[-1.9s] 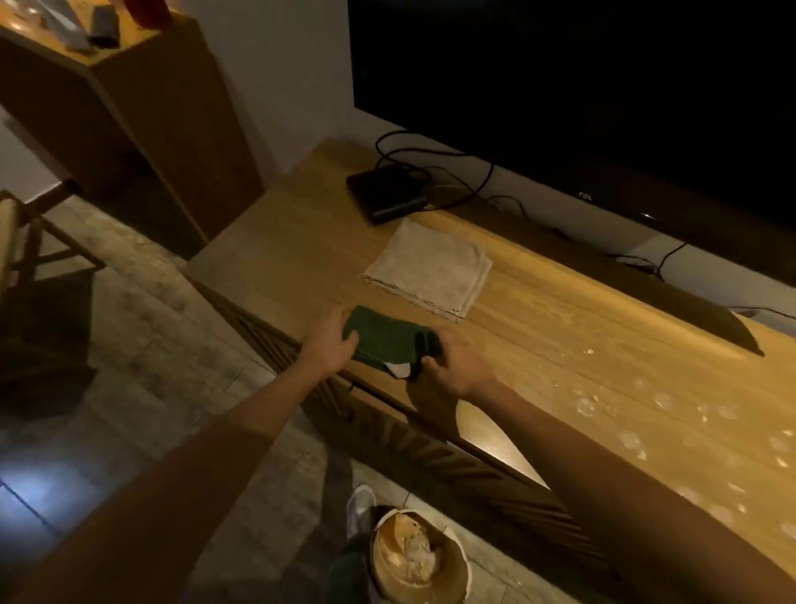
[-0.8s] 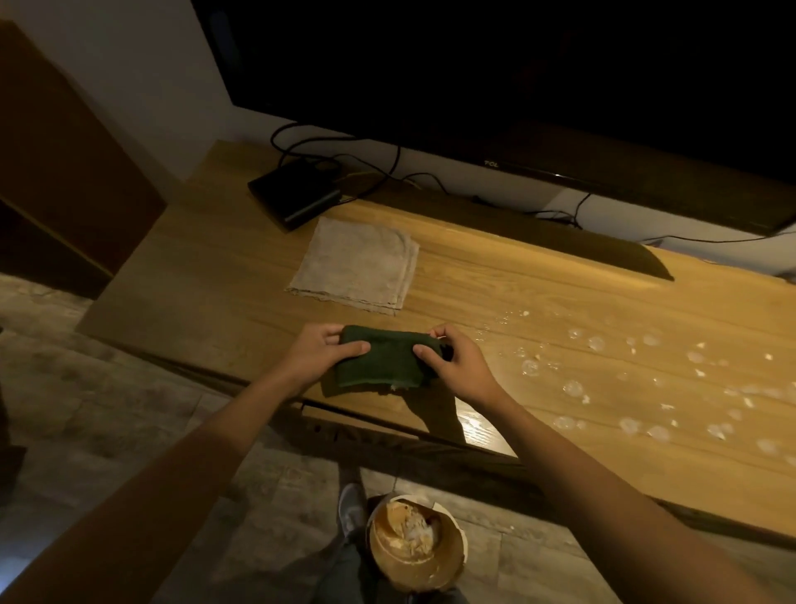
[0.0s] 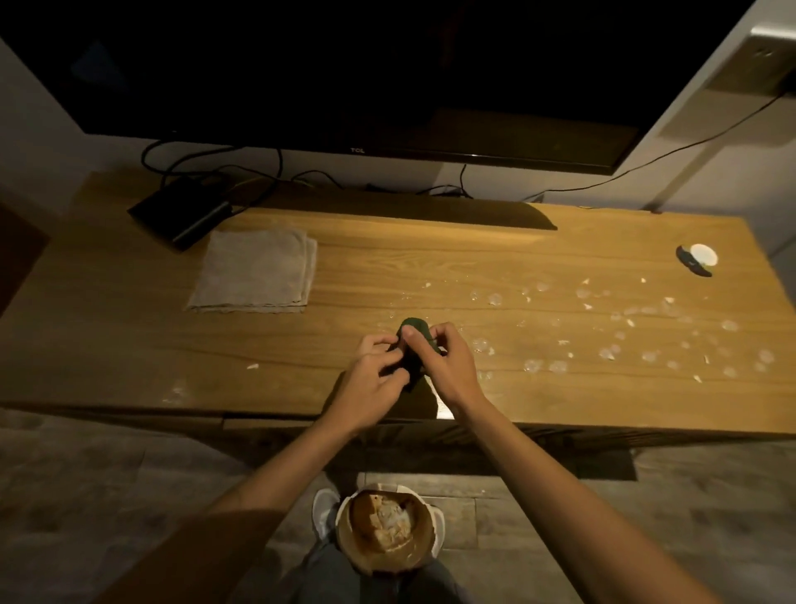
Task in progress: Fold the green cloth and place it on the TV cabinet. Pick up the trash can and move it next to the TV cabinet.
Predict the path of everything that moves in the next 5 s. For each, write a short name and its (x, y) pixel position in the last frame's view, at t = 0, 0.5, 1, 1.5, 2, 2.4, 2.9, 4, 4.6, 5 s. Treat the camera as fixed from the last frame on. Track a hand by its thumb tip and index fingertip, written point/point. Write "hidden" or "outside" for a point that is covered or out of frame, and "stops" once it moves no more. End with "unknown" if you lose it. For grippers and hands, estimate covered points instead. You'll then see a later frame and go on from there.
green cloth: (414, 346) (423, 386) (410, 388) stops
beige trash can: (386, 531) (386, 531) (386, 531) (386, 531) (386, 531) (386, 531) (383, 531) (395, 530) (406, 541) (391, 530)
left hand: (401, 369)/(411, 351) (423, 370)/(423, 375) (406, 383)/(396, 368) (395, 399)/(397, 362) (374, 445)/(371, 404) (340, 579)/(315, 532) (371, 597)/(368, 594) (384, 593)/(378, 591) outside outside
right hand: (407, 330)/(424, 348) (449, 376)/(439, 366) (429, 381)/(434, 383) (418, 407)/(425, 369) (424, 455)/(422, 415) (434, 528)/(435, 496) (428, 527)/(434, 518) (451, 524)/(453, 530) (484, 529)/(481, 533) (463, 472)/(470, 487)

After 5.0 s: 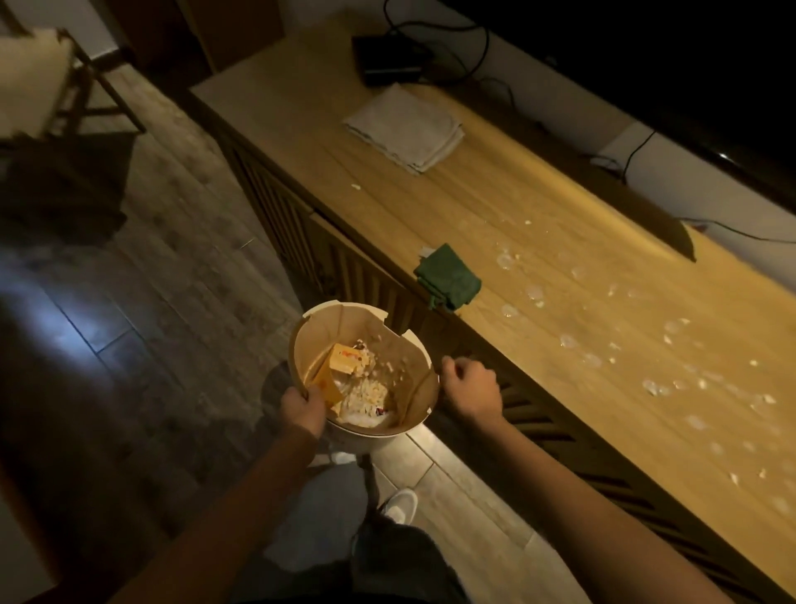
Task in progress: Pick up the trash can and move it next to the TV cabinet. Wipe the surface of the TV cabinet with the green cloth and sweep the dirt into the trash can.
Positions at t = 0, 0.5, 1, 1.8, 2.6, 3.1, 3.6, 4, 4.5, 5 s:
green cloth: (448, 278) (436, 273) (439, 276) (544, 177) (507, 185) (429, 271) (437, 298) (596, 168) (560, 188) (495, 257)
beige trash can: (363, 370) (346, 353) (356, 345) (394, 354) (388, 350) (386, 348) (402, 358) (408, 366) (411, 362) (413, 369)
left hand: (312, 387)/(305, 393) (310, 367)/(309, 369) (317, 365)/(316, 363) (365, 370)/(365, 381) (356, 364)/(353, 381) (354, 357)/(355, 370) (373, 367)/(371, 371) (383, 375)/(381, 387) (383, 376)/(388, 378) (386, 377)/(381, 391)
right hand: (446, 357)/(443, 376) (436, 267)/(450, 243) (438, 280)/(448, 259) (547, 192)/(538, 174) (513, 198)/(508, 175) (436, 286)/(419, 266) (448, 299)/(433, 280) (602, 181)/(594, 161) (566, 199)/(563, 178) (498, 265)/(489, 246)

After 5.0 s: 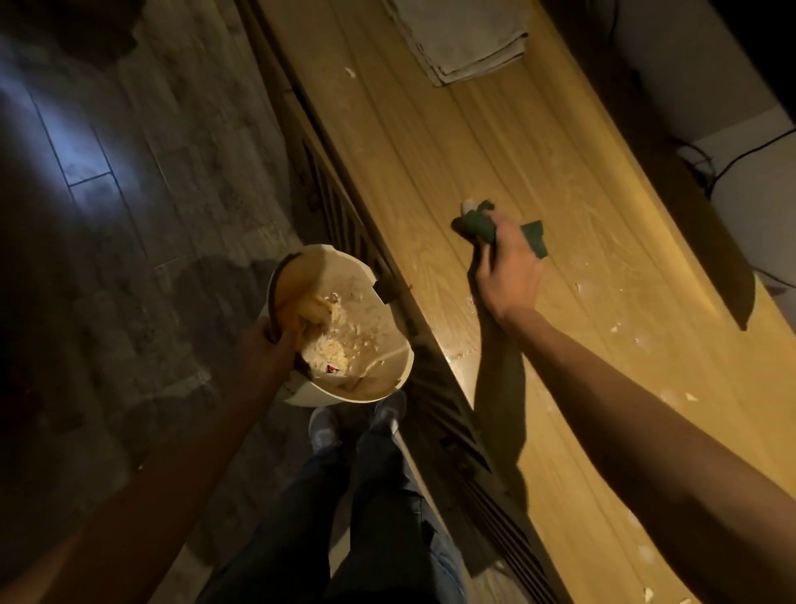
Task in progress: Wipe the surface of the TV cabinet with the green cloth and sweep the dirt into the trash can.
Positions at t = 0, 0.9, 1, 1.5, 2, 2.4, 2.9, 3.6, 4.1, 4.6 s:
green cloth: (488, 228) (484, 271) (558, 248) (732, 229) (629, 234) (502, 278) (346, 400) (591, 296) (735, 274) (659, 289)
beige trash can: (338, 326) (354, 356) (360, 360) (360, 363) (358, 360) (359, 361) (362, 383) (382, 404) (388, 408) (386, 411)
left hand: (296, 324)/(291, 337) (307, 357)/(305, 355) (315, 356)/(309, 359) (316, 370)/(315, 374) (315, 366)/(313, 371) (319, 359)/(313, 373) (323, 387)/(315, 402) (338, 409)/(331, 412) (352, 411)/(350, 414) (350, 414)/(342, 423)
right hand: (487, 239)/(486, 211) (490, 276)/(492, 247) (566, 254)/(574, 224) (719, 244)/(723, 235) (629, 248)/(637, 220) (505, 298)/(506, 262) (356, 416)/(341, 384) (598, 301)/(607, 271) (730, 289)/(738, 279) (660, 304)/(665, 277)

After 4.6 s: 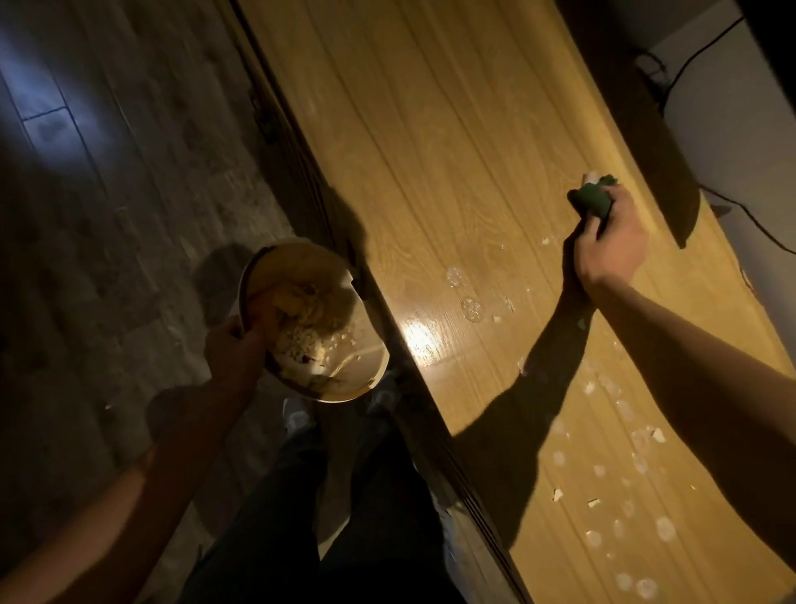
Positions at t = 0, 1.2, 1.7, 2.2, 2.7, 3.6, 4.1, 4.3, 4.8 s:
green cloth: (595, 201) (341, 374) (628, 276) (699, 224) (602, 244) (339, 422) (514, 358) (628, 306) (731, 274)
beige trash can: (312, 323) (314, 374) (331, 377) (338, 377) (338, 380) (349, 429) (358, 429) stops
left hand: (270, 321)/(266, 333) (273, 374)/(266, 382) (277, 390)/(277, 387) (290, 384)/(294, 382) (296, 392)/(287, 395) (297, 436)/(290, 443) (304, 438)/(301, 445) (312, 436)/(305, 432) (309, 441)/(314, 448)
right hand: (594, 216)/(602, 188) (346, 380)/(343, 351) (634, 276)/(648, 256) (693, 242)/(714, 218) (599, 256)/(607, 228) (342, 429)/(331, 399) (521, 357)/(524, 333) (636, 307)/(641, 281) (740, 291)/(743, 264)

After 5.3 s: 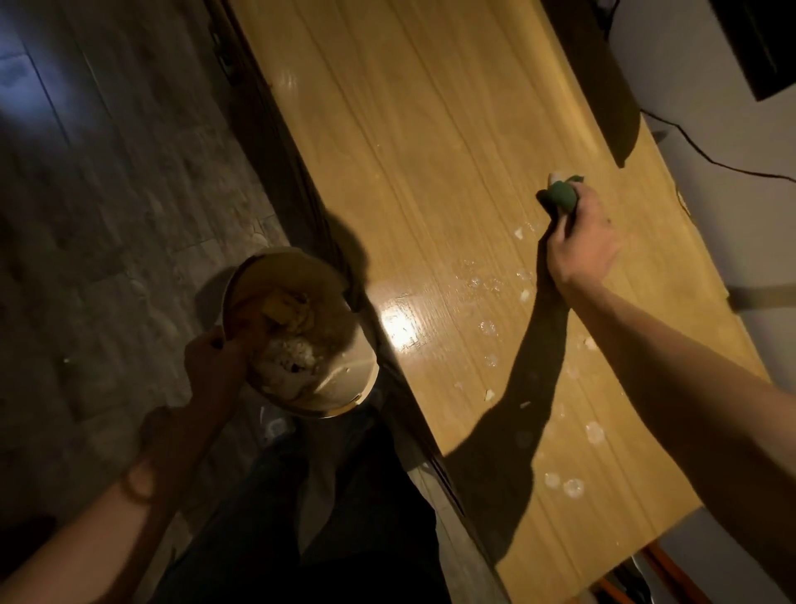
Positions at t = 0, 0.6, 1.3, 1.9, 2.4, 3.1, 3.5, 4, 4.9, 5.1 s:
green cloth: (563, 196) (378, 292) (450, 317) (708, 240) (648, 238) (391, 342) (314, 422) (519, 340) (659, 285) (599, 310)
beige trash can: (300, 333) (300, 356) (308, 384) (320, 379) (324, 381) (328, 398) (318, 419) (328, 432) (343, 423) (345, 427)
left hand: (251, 342)/(250, 347) (243, 358)/(242, 364) (249, 381)/(242, 399) (263, 394)/(270, 389) (271, 394)/(268, 406) (274, 405)/(271, 414) (259, 429)/(257, 442) (269, 436)/(271, 443) (290, 444)/(277, 458) (292, 447)/(278, 460)
right hand: (563, 215)/(571, 182) (381, 317)/(376, 275) (453, 318)/(460, 291) (704, 252)/(711, 220) (651, 257)/(653, 224) (407, 372)/(391, 328) (329, 434)/(314, 403) (531, 357)/(528, 315) (662, 305)/(671, 276) (603, 333)/(611, 300)

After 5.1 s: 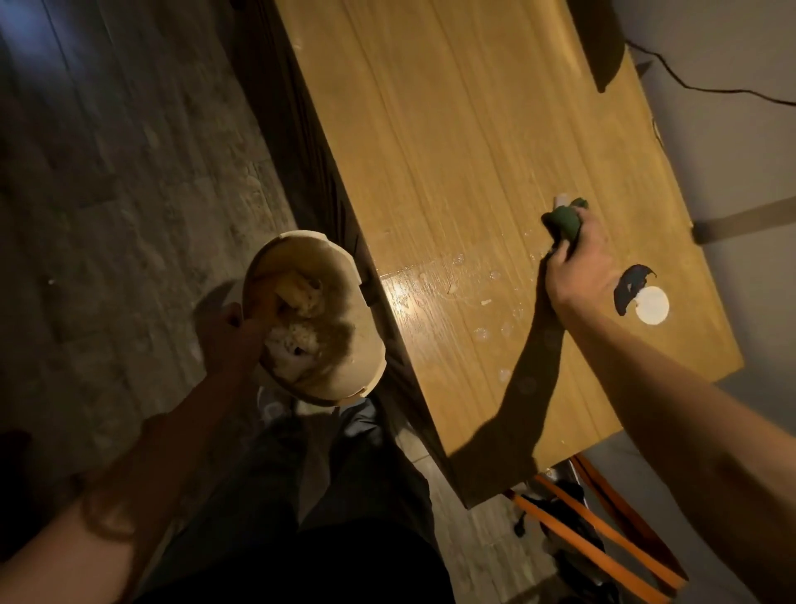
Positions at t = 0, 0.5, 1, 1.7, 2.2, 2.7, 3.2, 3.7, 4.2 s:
green cloth: (566, 220) (387, 281) (310, 352) (691, 241) (620, 249) (505, 295) (311, 403) (525, 364) (740, 296)
beige trash can: (313, 319) (314, 334) (311, 370) (325, 360) (332, 370) (333, 383) (330, 417) (340, 433) (342, 403)
left hand: (260, 327)/(246, 340) (260, 335)/(255, 348) (254, 370)/(233, 382) (269, 367)/(266, 382) (289, 382)/(283, 396) (279, 392)/(274, 399) (276, 420)/(254, 440) (287, 427)/(272, 446) (293, 408)/(292, 423)
right hand: (567, 244)/(578, 210) (390, 308)/(386, 266) (321, 367)/(312, 331) (695, 256)/(696, 228) (622, 264)/(627, 235) (504, 317)/(512, 279) (321, 418)/(309, 382) (531, 369)/(546, 337) (739, 316)/(748, 289)

